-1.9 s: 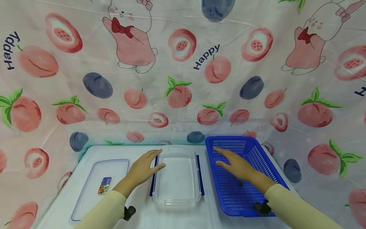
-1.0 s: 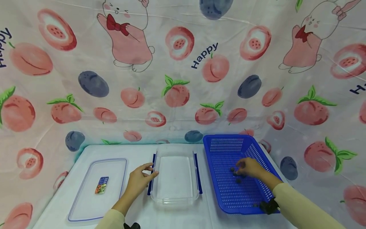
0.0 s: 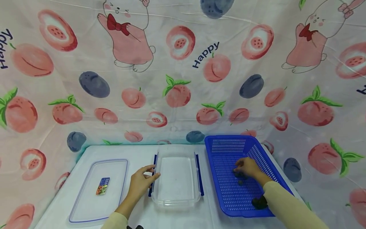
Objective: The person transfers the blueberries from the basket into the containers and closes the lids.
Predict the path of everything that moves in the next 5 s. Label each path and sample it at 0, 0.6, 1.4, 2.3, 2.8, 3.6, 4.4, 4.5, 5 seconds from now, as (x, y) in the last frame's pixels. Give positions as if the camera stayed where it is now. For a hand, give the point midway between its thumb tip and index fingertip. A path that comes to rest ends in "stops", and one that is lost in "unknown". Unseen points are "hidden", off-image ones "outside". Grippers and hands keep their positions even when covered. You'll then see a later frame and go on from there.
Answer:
dark blueberry: (234, 171) (233, 170) (232, 168) (224, 159) (215, 158) (201, 164) (184, 166) (182, 167) (177, 166)
right hand: (236, 168) (234, 168) (232, 166) (222, 159) (215, 157) (201, 164) (185, 166) (183, 166) (178, 165)

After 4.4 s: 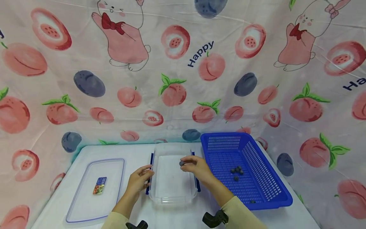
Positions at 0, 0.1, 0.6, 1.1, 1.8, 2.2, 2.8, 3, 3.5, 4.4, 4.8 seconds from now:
dark blueberry: (181, 163) (179, 164) (174, 164) (171, 163) (169, 172) (169, 173) (162, 165) stops
right hand: (182, 164) (180, 163) (175, 163) (171, 163) (169, 171) (169, 173) (170, 168) (180, 156) (230, 145) (242, 163) (241, 164)

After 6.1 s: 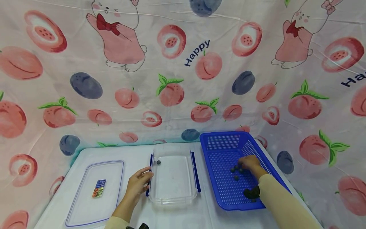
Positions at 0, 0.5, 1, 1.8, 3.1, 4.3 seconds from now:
dark blueberry: (239, 163) (233, 158) (228, 157) (212, 156) (185, 163) (171, 168)
right hand: (241, 162) (235, 156) (228, 154) (212, 153) (186, 161) (172, 165)

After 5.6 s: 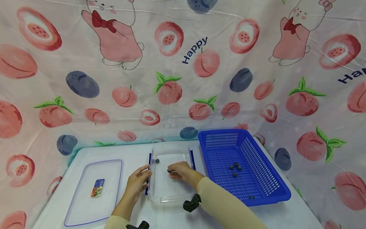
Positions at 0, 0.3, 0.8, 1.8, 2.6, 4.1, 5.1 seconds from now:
dark blueberry: (169, 170) (168, 171) (168, 173) (158, 180) stops
dark blueberry: (236, 165) (236, 165) (236, 165) (236, 165) (236, 165) (235, 158) (220, 155)
right hand: (169, 169) (169, 170) (169, 171) (209, 148) (239, 157) (236, 156) (220, 153)

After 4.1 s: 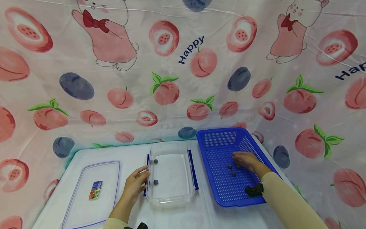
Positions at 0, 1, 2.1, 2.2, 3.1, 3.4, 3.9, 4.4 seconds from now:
dark blueberry: (234, 158) (218, 156) (198, 157) (196, 158) (179, 161) (176, 162) (174, 163) (172, 165)
right hand: (235, 155) (218, 153) (199, 155) (197, 155) (181, 160) (178, 161) (175, 161) (172, 162)

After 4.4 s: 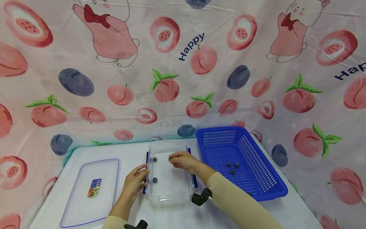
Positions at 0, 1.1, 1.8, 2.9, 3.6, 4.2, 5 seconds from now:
dark blueberry: (170, 160) (167, 168) stops
right hand: (171, 159) (167, 169) (167, 166) (222, 152) (229, 161) (228, 164) (226, 158)

